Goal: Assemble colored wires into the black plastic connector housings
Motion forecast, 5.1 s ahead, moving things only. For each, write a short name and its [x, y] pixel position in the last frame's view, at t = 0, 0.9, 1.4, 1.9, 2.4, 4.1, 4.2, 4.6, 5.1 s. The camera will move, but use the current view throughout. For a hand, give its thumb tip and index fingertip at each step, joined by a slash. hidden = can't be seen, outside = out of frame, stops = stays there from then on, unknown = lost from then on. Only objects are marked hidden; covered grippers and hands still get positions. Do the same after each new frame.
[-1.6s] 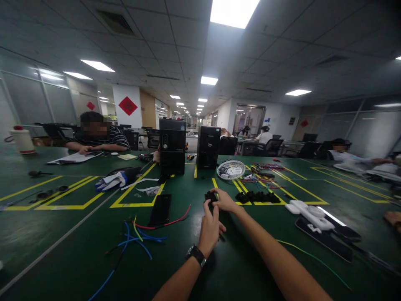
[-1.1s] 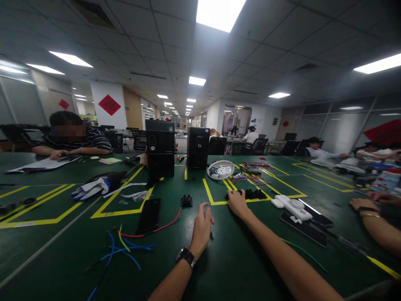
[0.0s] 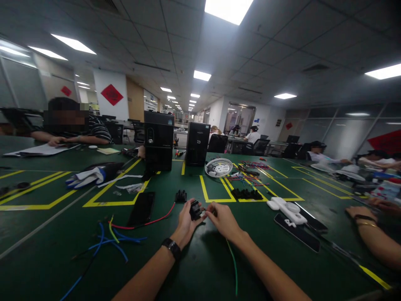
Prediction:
black connector housing: [196, 211] [194, 208] [194, 206] [197, 207] [201, 206] hidden hidden [192, 214] [196, 199]
green wire: [234, 260] [235, 215] [238, 228] [239, 233] [242, 235] [173, 182] [168, 187] [128, 227] [128, 227]
left hand: [191, 201]/[194, 200] [190, 199]/[193, 198] [191, 198]/[195, 195] [193, 199]/[199, 195] [199, 198]/[204, 196] unknown
right hand: [209, 213]/[209, 214] [236, 185]/[237, 188] [203, 209]/[206, 214] [203, 208]/[205, 214] [203, 211]/[209, 218] [177, 187]/[178, 191] [159, 191]/[162, 194] [191, 221]/[187, 202] [201, 201]/[197, 192]

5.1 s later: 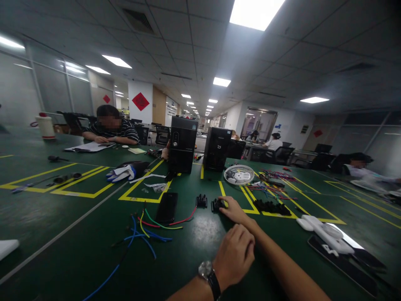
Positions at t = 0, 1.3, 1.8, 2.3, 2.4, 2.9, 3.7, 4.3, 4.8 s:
black connector housing: [259, 205] [259, 205] [259, 205] [259, 205] [259, 205] [260, 206] [197, 214] [198, 210] [196, 210]
green wire: [158, 224] hidden hidden [262, 240] [265, 239] [279, 238] [281, 242] stops
red wire: [172, 224] [176, 219] [215, 229] [313, 243] [324, 244] [282, 246] [304, 257] stops
yellow-green wire: [142, 224] [126, 224] [161, 235] [262, 244] [263, 244] [269, 244] [278, 243] stops
long blue wire: [118, 267] [123, 289] [198, 280] [271, 287] [287, 289] [376, 298] [257, 233] [250, 231] [252, 233]
blue wire: [145, 236] [125, 236] [160, 238] hidden hidden hidden [303, 251] stops
short blue wire: [149, 246] hidden hidden [270, 254] [273, 253] [290, 251] [313, 260] stops
right hand: [222, 208]/[219, 198] [129, 241]/[130, 230] [176, 246]/[171, 237] [282, 251]/[265, 243] [290, 251]/[274, 242] [303, 251]/[288, 240] [222, 220]/[214, 211] [221, 228]/[212, 216] [220, 232]/[210, 218]

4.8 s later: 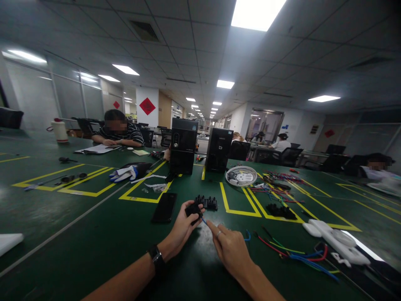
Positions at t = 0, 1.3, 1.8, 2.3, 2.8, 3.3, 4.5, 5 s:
black connector housing: [193, 212] [193, 215] [174, 209] [204, 209] [228, 209] [222, 203] stops
black connector housing: [273, 210] [273, 210] [273, 210] [273, 210] [273, 210] [273, 210] [269, 211] [219, 231]
long blue wire: [247, 236] [245, 236] [212, 223] [91, 222] stops
left hand: [198, 213]/[192, 202] [193, 206]/[193, 200] [170, 199]/[175, 200] unknown
right hand: [216, 234]/[206, 219] [211, 235]/[209, 240] [214, 222]/[213, 226] [165, 234]/[170, 205] [227, 214]/[224, 203] [222, 209]/[219, 196] [266, 213]/[266, 203] [226, 223]/[229, 202]

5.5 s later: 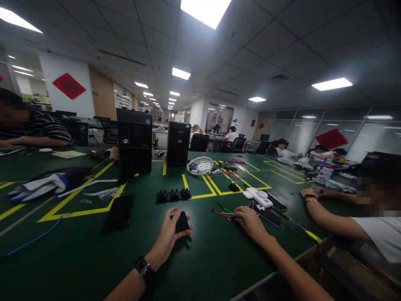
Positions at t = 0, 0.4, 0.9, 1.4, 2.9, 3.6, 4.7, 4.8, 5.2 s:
black connector housing: [181, 222] [172, 217] [164, 213] [167, 212] [151, 202] [171, 216] [195, 192] stops
black connector housing: [234, 187] [234, 187] [234, 187] [234, 187] [234, 187] [234, 187] [230, 185] [223, 189] [180, 212]
blue wire: [243, 204] [242, 197] [184, 212] [180, 215] [180, 230] [54, 241] stops
left hand: [181, 210]/[179, 208] [171, 206]/[175, 205] [161, 203]/[163, 202] [166, 202]/[169, 200] [135, 198]/[150, 194] [161, 204]/[170, 204] [172, 202]/[178, 202] [173, 202]/[179, 203] [178, 204]/[180, 203]
right hand: [236, 218]/[232, 218] [239, 198]/[236, 197] [181, 214]/[175, 212] [180, 214]/[173, 216] [183, 229]/[184, 234] [163, 230]/[160, 208] [215, 178]/[217, 174] unknown

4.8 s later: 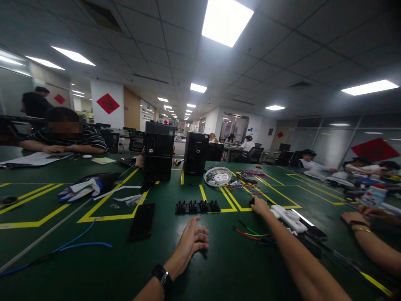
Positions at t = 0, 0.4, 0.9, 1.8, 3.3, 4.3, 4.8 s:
black connector housing: [246, 205] [204, 226] [204, 227] [185, 222] hidden [183, 218] [175, 219]
green wire: [252, 231] [252, 231] [252, 231] [209, 223] [199, 240] [196, 232] [201, 223]
left hand: [195, 215]/[200, 216] [200, 218]/[201, 217] [203, 220]/[204, 220] [184, 212]/[184, 212] unknown

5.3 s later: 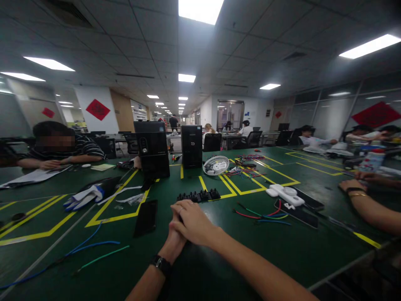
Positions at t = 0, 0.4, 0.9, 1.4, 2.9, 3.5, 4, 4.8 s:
black connector housing: [182, 197] [182, 197] [182, 197] [182, 197] [217, 197] [207, 203] [203, 208] [206, 210]
black connector housing: [205, 200] [222, 194] [222, 193] [256, 187] stops
yellow-green wire: [278, 218] [278, 218] [278, 218] [278, 218] hidden [251, 174] [243, 213] [246, 215]
left hand: [180, 207]/[186, 207] [196, 207]/[195, 204] [198, 206]/[198, 204] [197, 207]/[197, 202] [222, 202]/[216, 194] [213, 205]/[203, 199] [203, 209]/[198, 203] [209, 211]/[205, 200]
right hand: [168, 228]/[168, 210] [224, 201]/[219, 187] [226, 197]/[218, 186] [232, 194]/[229, 181] [248, 194]/[246, 192] [253, 180]/[251, 179] [215, 209]/[209, 202] [216, 209]/[209, 204]

